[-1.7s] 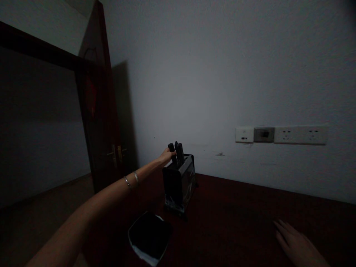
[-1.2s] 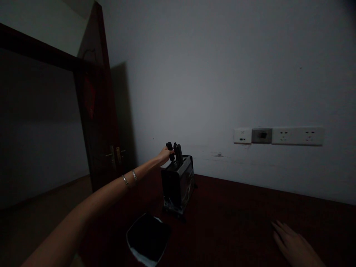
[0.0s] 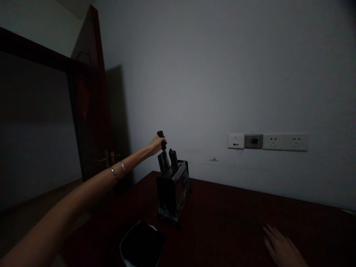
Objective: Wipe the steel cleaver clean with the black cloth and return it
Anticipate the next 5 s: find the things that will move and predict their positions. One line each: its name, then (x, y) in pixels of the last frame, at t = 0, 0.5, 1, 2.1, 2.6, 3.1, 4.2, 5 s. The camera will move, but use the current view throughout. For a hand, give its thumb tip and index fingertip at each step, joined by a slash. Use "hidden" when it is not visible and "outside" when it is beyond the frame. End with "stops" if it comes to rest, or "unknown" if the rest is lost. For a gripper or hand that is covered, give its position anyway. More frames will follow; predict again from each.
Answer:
steel cleaver with black handle: (164, 158) (162, 150) (160, 144) (165, 146) (204, 173) (229, 188) (248, 189) (248, 191)
left hand: (166, 141)/(165, 137) (164, 129)/(162, 125) (161, 120)/(160, 115) (170, 117)/(170, 112) (212, 148)/(209, 144) (240, 171)/(237, 167) (244, 205)/(255, 204) (256, 243)/(275, 246)
right hand: (268, 242)/(261, 234) (268, 242)/(261, 233) (269, 242)/(262, 232) (266, 235)/(261, 227) (243, 186)/(237, 191) (242, 181)/(231, 186) (252, 187)/(246, 195) (253, 195)/(245, 211)

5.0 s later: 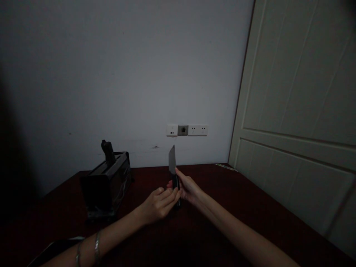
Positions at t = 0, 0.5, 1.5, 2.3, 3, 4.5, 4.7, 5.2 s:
steel cleaver with black handle: (172, 167) (172, 166) (175, 180) (182, 191) (174, 202) (178, 203) (184, 209) (185, 209)
black cloth with white edge: (57, 251) (57, 251) (57, 251) outside (155, 169) (178, 184) (180, 192) (181, 190)
left hand: (173, 200)/(182, 196) (175, 208)/(184, 197) outside/(84, 252) outside/(79, 251) (157, 172)/(160, 164) (182, 196)/(183, 181) (184, 201)/(186, 184) (185, 200)/(187, 182)
right hand: (176, 169)/(170, 182) (177, 170)/(172, 183) (184, 183)/(183, 193) (189, 195)/(192, 205) (183, 203)/(184, 218) (185, 201)/(186, 216) (186, 201)/(187, 215) (187, 203)/(187, 216)

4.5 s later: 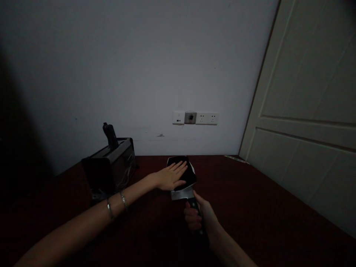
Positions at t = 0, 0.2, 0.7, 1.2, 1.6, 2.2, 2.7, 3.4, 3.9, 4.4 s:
steel cleaver with black handle: (182, 192) (188, 198) (190, 199) (190, 197) (186, 191) (183, 188) (190, 190) (184, 172) (184, 167) (186, 186)
black cloth with white edge: (182, 171) (185, 180) (186, 178) (186, 177) (192, 177) (184, 156) (188, 174) (191, 183) (193, 179) (186, 160)
left hand: (187, 185)/(188, 169) (189, 190)/(192, 173) (190, 189)/(193, 171) (191, 188)/(193, 170) (195, 186)/(198, 166) (183, 155)/(184, 153) (188, 185)/(195, 177) (189, 191)/(200, 187) (185, 189)/(201, 180) (186, 167)/(196, 160)
right hand: (190, 190)/(190, 206) (191, 190)/(191, 205) (193, 193)/(192, 207) (192, 192)/(193, 207) (195, 197)/(194, 206) (192, 190)/(193, 207) (196, 191)/(195, 203) (197, 196)/(195, 206) (199, 193)/(195, 206) (197, 190)/(195, 206)

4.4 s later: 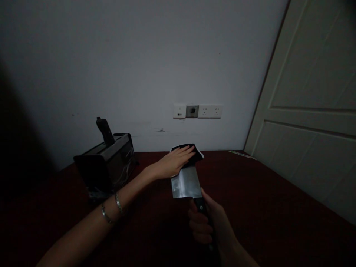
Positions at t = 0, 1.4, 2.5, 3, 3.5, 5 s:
steel cleaver with black handle: (187, 185) (180, 153) (174, 178) (176, 185) (179, 188) (180, 167)
black cloth with white edge: (187, 156) (187, 164) (172, 153) (173, 157) (179, 165) (185, 184)
left hand: (186, 164)/(198, 156) (183, 172)/(196, 164) (173, 159)/(181, 151) (174, 164)/(184, 155) (177, 175)/(189, 164) (183, 201)/(198, 187)
right hand: (199, 189)/(197, 209) (188, 174)/(186, 186) (184, 180)/(183, 196) (188, 189)/(187, 208) (192, 193)/(191, 213) (194, 199)/(192, 216)

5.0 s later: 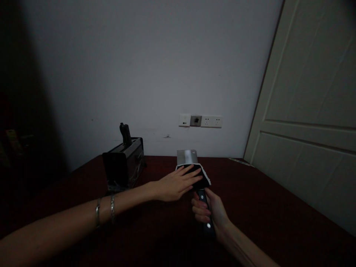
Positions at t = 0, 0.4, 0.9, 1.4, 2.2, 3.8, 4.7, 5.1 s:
steel cleaver with black handle: (189, 163) (192, 186) (191, 184) (188, 188) (187, 188) (188, 166) stops
black cloth with white edge: (194, 177) (188, 171) (182, 164) (183, 166) (190, 174) (175, 215) (176, 217) (175, 218)
left hand: (192, 189)/(203, 179) (183, 180)/(197, 171) (175, 174)/(191, 168) (182, 174)/(192, 175) (180, 178)/(195, 181) (178, 201)/(183, 204) (175, 199)/(180, 203) (174, 187)/(180, 185)
right hand: (200, 187)/(200, 199) (201, 188)/(201, 203) (203, 187)/(204, 206) (199, 189)/(201, 208) (200, 187)/(201, 206) (196, 171)/(196, 182) (199, 169)/(193, 178) (196, 168)/(190, 177)

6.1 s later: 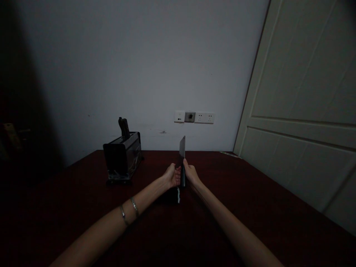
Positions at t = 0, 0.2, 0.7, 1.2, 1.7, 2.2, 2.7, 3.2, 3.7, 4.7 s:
steel cleaver with black handle: (182, 154) (181, 155) (179, 155) (178, 156) (178, 158) (174, 156) (171, 156) (171, 156) (171, 159) (169, 161)
black cloth with white edge: (170, 196) (170, 196) (170, 196) (170, 196) (170, 196) (170, 196) (168, 197) (184, 177) (192, 147) (170, 151)
left hand: (174, 165)/(180, 171) (174, 165)/(179, 172) (178, 163)/(187, 171) (176, 160)/(180, 174) (172, 160)/(176, 175) (168, 160)/(169, 172) (165, 160)/(164, 171) (166, 160)/(164, 171) (166, 163)/(164, 174) (167, 163)/(165, 174)
right hand: (183, 158)/(179, 169) (182, 159)/(179, 170) (178, 162)/(177, 173) (181, 161)/(179, 172) (188, 167)/(182, 176) (173, 195)/(169, 183) (168, 203)/(164, 193) (186, 175)/(185, 172) (192, 146)/(191, 145) (169, 155)/(166, 152)

